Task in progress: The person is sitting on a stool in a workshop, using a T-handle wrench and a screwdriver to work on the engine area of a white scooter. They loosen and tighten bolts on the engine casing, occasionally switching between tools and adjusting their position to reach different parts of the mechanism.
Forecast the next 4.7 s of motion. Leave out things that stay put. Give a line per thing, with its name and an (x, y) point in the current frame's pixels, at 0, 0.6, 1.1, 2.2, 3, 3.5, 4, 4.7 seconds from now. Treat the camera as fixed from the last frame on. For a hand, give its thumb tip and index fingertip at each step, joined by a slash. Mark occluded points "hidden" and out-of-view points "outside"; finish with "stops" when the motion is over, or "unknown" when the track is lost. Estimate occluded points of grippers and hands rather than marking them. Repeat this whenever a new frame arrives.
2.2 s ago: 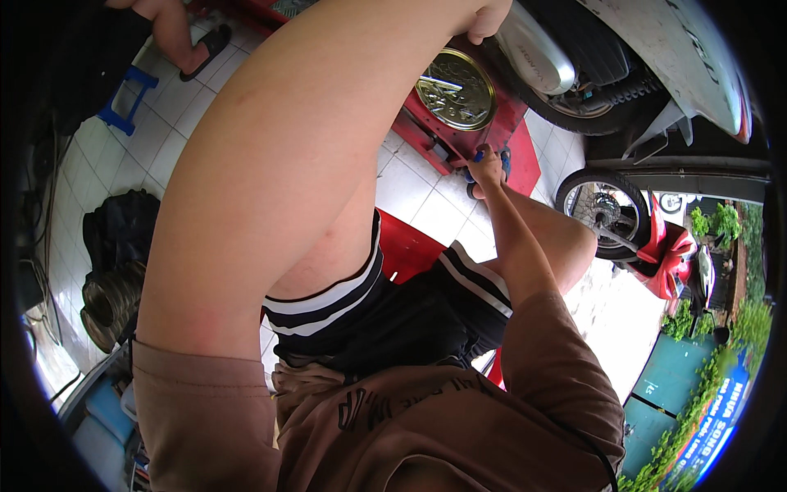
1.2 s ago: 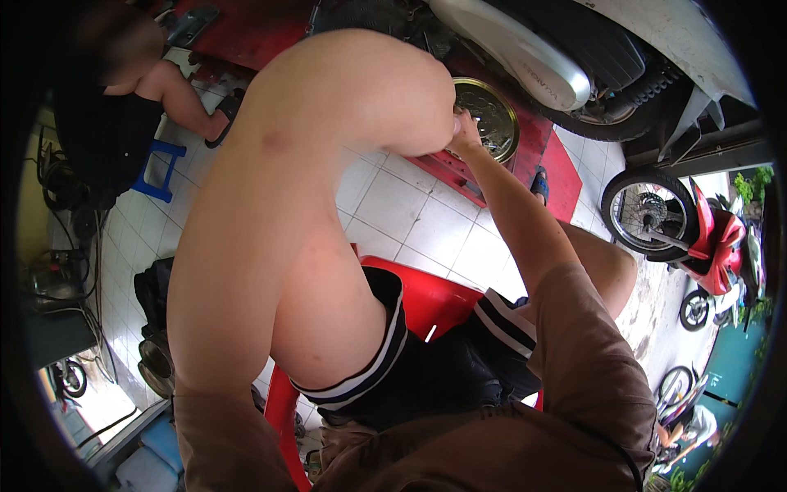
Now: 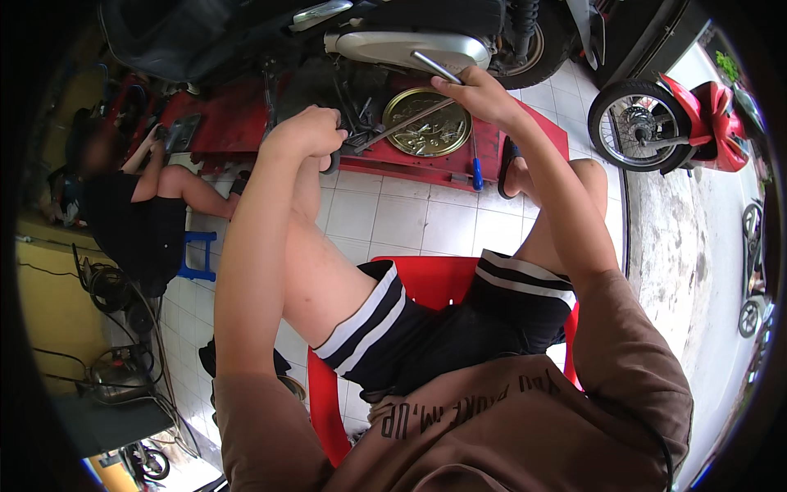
metal T-handle socket wrench: (412, 121) (438, 127) (429, 157) (441, 127) (417, 121) (422, 122) (422, 126) (428, 130)
small steel bolt: hidden hidden hidden (323, 77) (344, 63) (347, 60) (378, 58) hidden
left hand: (343, 137)/(339, 129) (330, 78)/(314, 77) (403, 151)/(393, 147) (322, 84)/(322, 81) (348, 61)/(349, 60) (353, 61)/(354, 62) (377, 65)/(376, 69) (410, 82)/(413, 83)
right hand: (430, 81)/(449, 100) (509, 106)/(447, 133) (424, 166)/(434, 178) (439, 145)/(444, 154) (437, 141)/(449, 167) (436, 140)/(449, 169) (432, 147)/(439, 171) (425, 139)/(424, 142)

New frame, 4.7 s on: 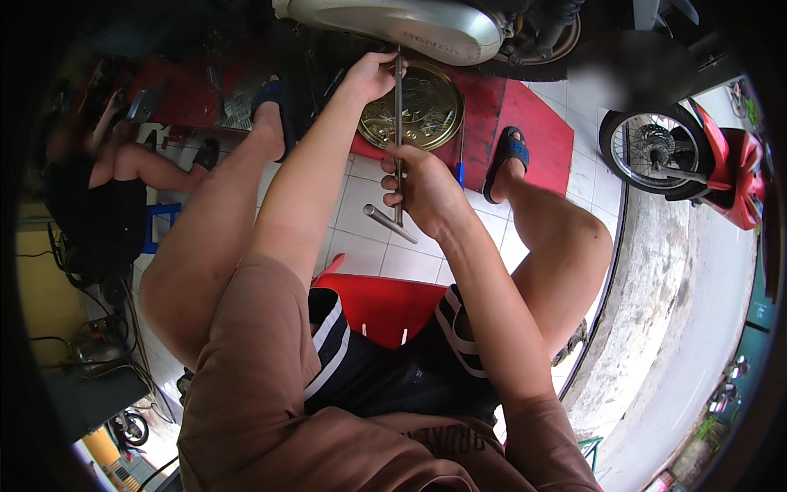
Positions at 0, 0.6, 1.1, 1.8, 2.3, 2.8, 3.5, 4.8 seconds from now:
metal T-handle socket wrench: (398, 133) (427, 126) (438, 120) (429, 119) (422, 115) (393, 103) (368, 121) (352, 126)
left hand: (393, 52)/(396, 53) (402, 46)/(401, 42) (416, 36)/(416, 36) (415, 34)/(417, 35) (415, 33)/(417, 34) (399, 61)/(416, 72) (379, 95)/(378, 100) (354, 182)/(327, 150)
right hand: (391, 148)/(390, 150) (413, 156)/(401, 135) (419, 149)/(404, 128) (407, 146)/(400, 126) (395, 140)/(391, 131) (381, 118)/(375, 108) (339, 178)/(345, 179) (341, 133)/(346, 143)

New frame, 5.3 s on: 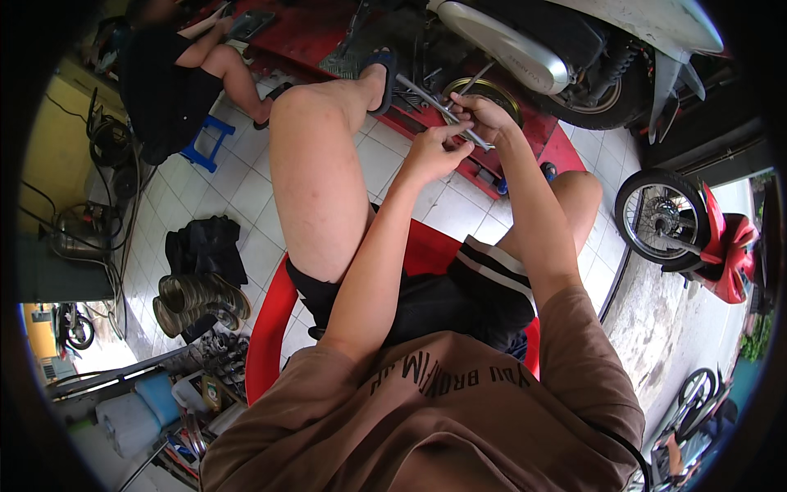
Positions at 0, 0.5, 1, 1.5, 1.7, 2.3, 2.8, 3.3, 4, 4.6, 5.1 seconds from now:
left hand: (465, 148)/(449, 112) (459, 151)/(441, 120) (459, 145)/(433, 116) (472, 161)/(458, 123) (462, 143)/(428, 116) (453, 148)/(420, 116) (448, 152)/(420, 122) (461, 164)/(443, 132) (460, 153)/(443, 140) (435, 114)/(427, 104) (459, 134)/(474, 124)

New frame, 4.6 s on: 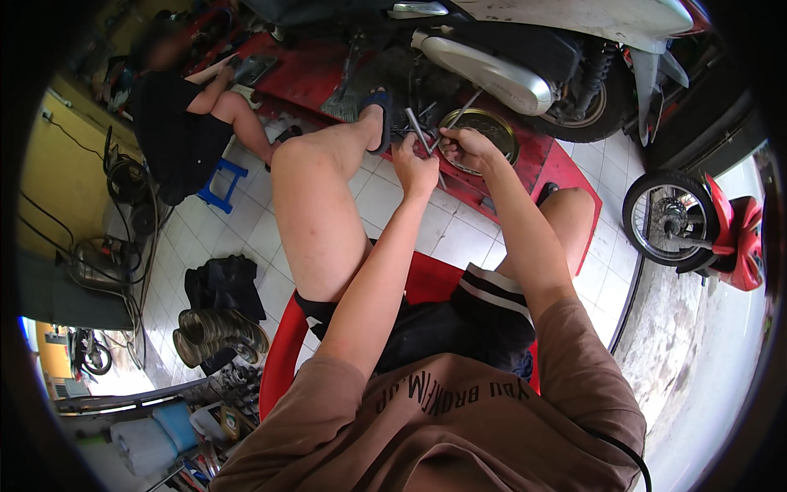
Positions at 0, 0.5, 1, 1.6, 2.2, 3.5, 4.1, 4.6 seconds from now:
metal T-handle socket wrench: (451, 125) (468, 124) (466, 128) (468, 129) (458, 135) (519, 139) (526, 154) (531, 152)
left hand: (433, 149)/(424, 141) (455, 167)/(468, 156) (458, 166)/(462, 156) (445, 158)/(452, 179) (430, 150)/(443, 166) (436, 129)/(423, 127) (462, 153)/(469, 147) (472, 125)/(470, 126)
right hand: (440, 129)/(442, 134) (454, 128)/(454, 135) (455, 133)/(452, 139) (456, 132)/(461, 142) (449, 133)/(454, 144) (541, 152)/(548, 154) (546, 160)/(554, 168) (562, 166)/(566, 172)

